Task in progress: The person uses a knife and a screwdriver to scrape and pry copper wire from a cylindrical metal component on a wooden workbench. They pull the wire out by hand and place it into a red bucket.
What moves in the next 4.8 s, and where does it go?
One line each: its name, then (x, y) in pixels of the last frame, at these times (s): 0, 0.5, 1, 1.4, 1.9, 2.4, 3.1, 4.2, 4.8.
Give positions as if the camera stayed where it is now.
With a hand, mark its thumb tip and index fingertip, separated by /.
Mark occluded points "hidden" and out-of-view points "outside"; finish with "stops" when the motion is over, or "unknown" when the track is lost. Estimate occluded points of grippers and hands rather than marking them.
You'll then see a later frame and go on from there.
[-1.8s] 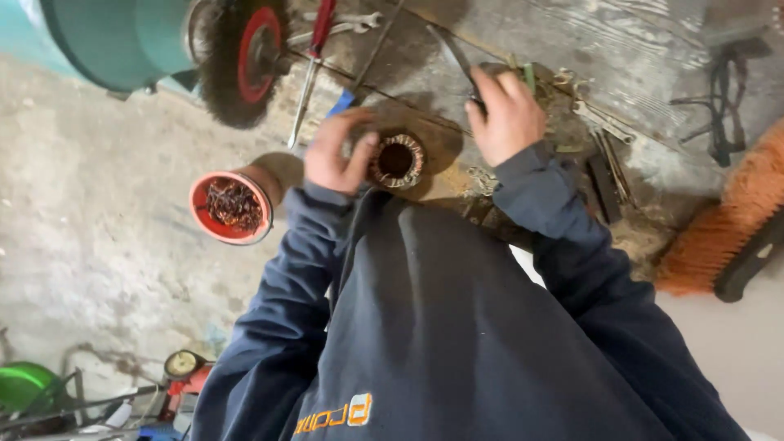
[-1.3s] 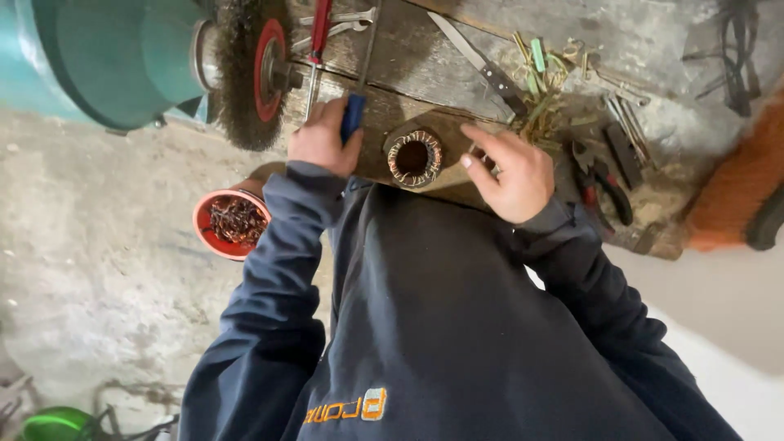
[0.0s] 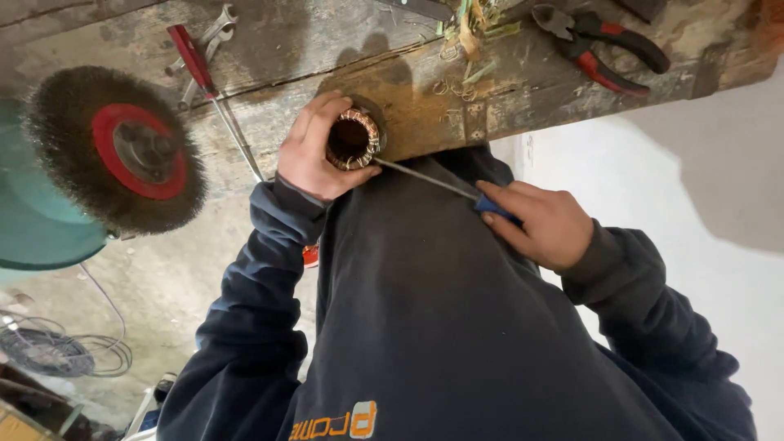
cylindrical metal stator with copper windings: (352, 137) (363, 133) (356, 135) (349, 128) (351, 118) (353, 118) (361, 121) (355, 135) (359, 142)
blue-handled screwdriver: (456, 190) (443, 198) (449, 195) (447, 182) (456, 178) (445, 170) (470, 182) (443, 187) (430, 186)
left hand: (373, 169)/(346, 101) (373, 170)/(352, 98) (375, 166)/(355, 98) (372, 158)/(355, 88) (378, 158)/(370, 78) (380, 160)/(367, 79) (377, 167)/(381, 76) (363, 175)/(381, 97) (368, 181)/(377, 98)
right hand: (486, 220)/(479, 185) (465, 240)/(468, 205) (475, 239)/(481, 201) (469, 209)/(469, 175) (474, 210)/(480, 171) (465, 197)/(469, 160) (487, 213)/(497, 173) (459, 213)/(467, 177) (449, 209)/(456, 184)

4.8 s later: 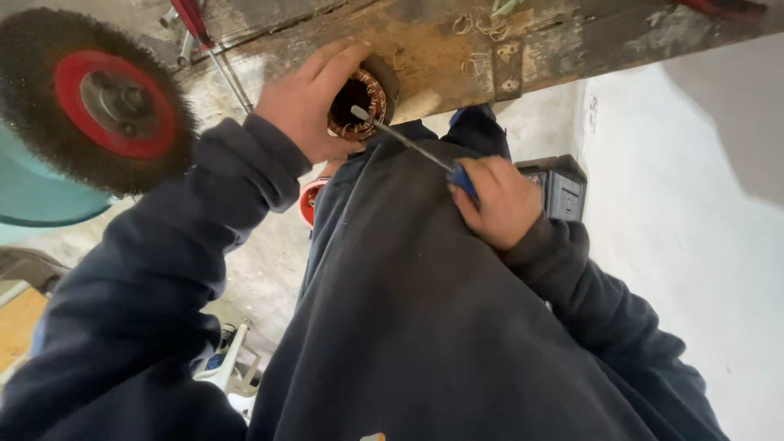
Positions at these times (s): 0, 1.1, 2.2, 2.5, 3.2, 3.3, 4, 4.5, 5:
cylindrical metal stator with copper windings: (360, 102) (359, 124) (374, 130) (380, 129) (370, 115) (365, 115) (356, 121) (337, 115) (333, 108)
blue-handled screwdriver: (431, 157) (422, 153) (430, 158) (443, 139) (518, 32) outside (228, 14) stops
left hand: (359, 147)/(365, 48) (371, 156)/(360, 74) (387, 155)/(356, 69) (395, 169)/(365, 69) (389, 154)/(338, 69) (387, 153)/(327, 71) (376, 166)/(304, 89) (345, 129)/(277, 103) (350, 134)/(275, 97)
right hand: (453, 185)/(462, 157) (425, 159)/(427, 142) (425, 158)/(425, 139) (406, 153)/(407, 133) (533, 85)/(570, 66) (430, 26)/outside (346, 214)/(336, 183) (346, 184)/(360, 156) (348, 157)/(366, 146)

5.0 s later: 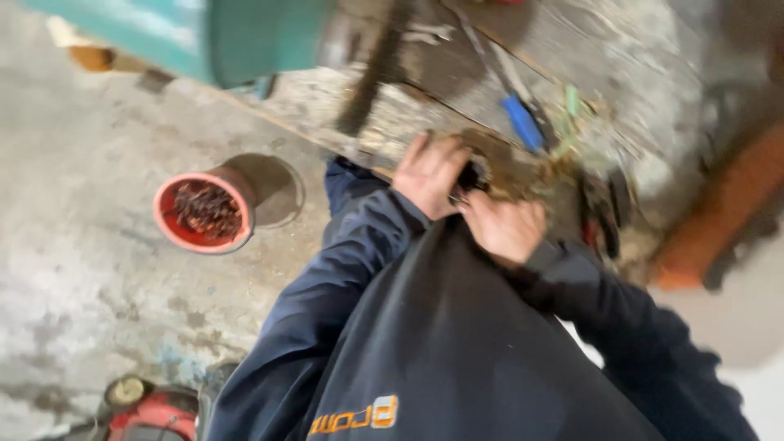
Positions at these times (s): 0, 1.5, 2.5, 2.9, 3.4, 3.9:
cylindrical metal stator with copper windings: (469, 175) (482, 198) (482, 198) (482, 198) (482, 198) hidden
bundle of copper wire: hidden hidden (489, 285) (481, 233) (481, 251) (481, 266)
left hand: (468, 196)/(466, 147) (486, 219)/(477, 217) (486, 315)/(464, 314) (461, 246)/(465, 237) (475, 259)/(459, 250) (500, 275)/(490, 282)
right hand: (459, 207)/(475, 210) (517, 220)/(504, 245) (520, 290)/(501, 281) (512, 307)/(508, 275) (482, 267)/(481, 248) (485, 264)/(462, 262)

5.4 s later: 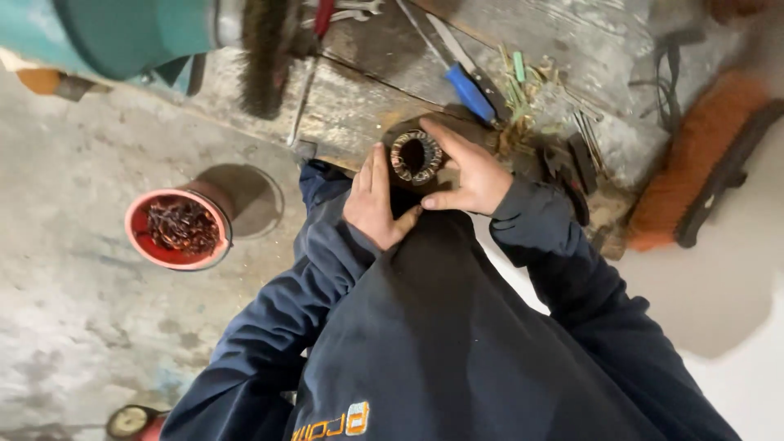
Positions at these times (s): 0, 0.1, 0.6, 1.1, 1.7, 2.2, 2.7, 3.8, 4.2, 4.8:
cylindrical metal stator with copper windings: (414, 157) (422, 153) (394, 159) (406, 153) (436, 164) (438, 172) (429, 177) (436, 188) (443, 194) (435, 190)
blue-handled screwdriver: (448, 69) (448, 69) (448, 69) (473, 70) (464, 254) (479, 252) (486, 242) (459, 251) stops
left hand: (416, 213)/(375, 144) (424, 208)/(383, 138) (413, 125)/(408, 135) (397, 129)/(405, 120) (432, 142)/(440, 137) (433, 147)/(441, 143) (446, 145)/(436, 146) (460, 155)/(447, 151) (466, 156)/(451, 154) (459, 153)/(446, 150)
right hand: (425, 201)/(425, 117) (432, 201)/(433, 121) (421, 216)/(411, 186) (464, 100)/(478, 80) (447, 296)/(453, 277) (447, 289)/(458, 274) (453, 280)/(462, 263) (427, 275)/(438, 263) (419, 274)/(432, 257) (420, 274)/(434, 257)

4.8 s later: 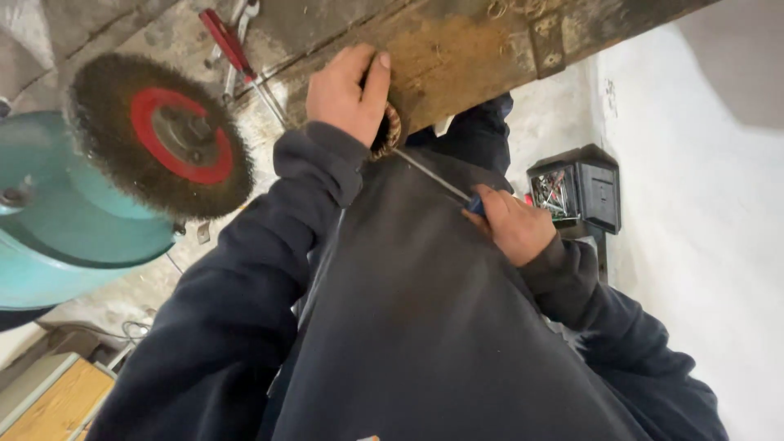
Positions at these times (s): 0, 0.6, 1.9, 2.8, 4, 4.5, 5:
cylindrical metal stator with copper windings: (386, 127) (395, 121) (401, 146) (400, 142) (374, 137) (349, 147) (381, 126)
blue-handled screwdriver: (453, 190) (449, 188) (448, 180) (440, 166) (520, 155) (455, 21) outside
left hand: (384, 58)/(376, 62) (396, 50)/(389, 64) (406, 72)/(397, 77) (408, 64)/(397, 68) (361, 64)/(366, 72) (379, 197)/(317, 101) (420, 147)/(328, 97)
right hand: (465, 216)/(477, 188) (460, 210)/(469, 186) (456, 185)/(452, 155) (434, 169)/(427, 128) (516, 178)/(534, 176) (479, 71)/(499, 32) (412, 81)/(391, 20)

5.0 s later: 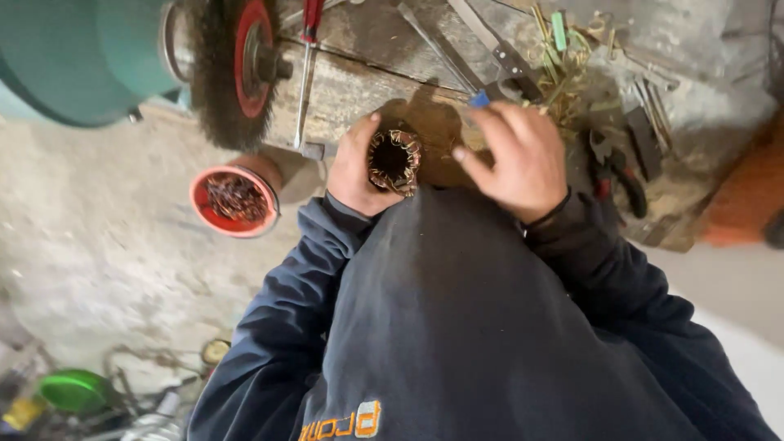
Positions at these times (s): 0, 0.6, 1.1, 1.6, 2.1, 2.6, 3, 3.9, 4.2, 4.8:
cylindrical metal stator with copper windings: (393, 157) (404, 154) (412, 163) (403, 166) (410, 171) (417, 173) (417, 171) (419, 164) (415, 163) (403, 163)
blue-handled screwdriver: (468, 86) (482, 105) stops
black-handled knife: (496, 47) (496, 47) (506, 54) (459, 166) (438, 178) (440, 183) (438, 185) (470, 179) (464, 150) (447, 136)
left hand: (406, 185)/(373, 116) (415, 179)/(393, 121) (416, 186)/(419, 128) (418, 189)/(405, 132) (416, 191)/(415, 137) (421, 188)/(422, 137) (420, 186)/(422, 131) (424, 194)/(421, 121) (431, 186)/(417, 119) (420, 187)/(402, 138)
right hand: (458, 151)/(474, 114) (420, 200)/(420, 188) (509, 71)/(522, 49) (457, 194)/(465, 162) (436, 210)/(448, 174) (431, 215)/(448, 181) (430, 217)/(446, 183) (461, 212)/(478, 182) (465, 177)/(470, 143) (415, 205)/(410, 171)

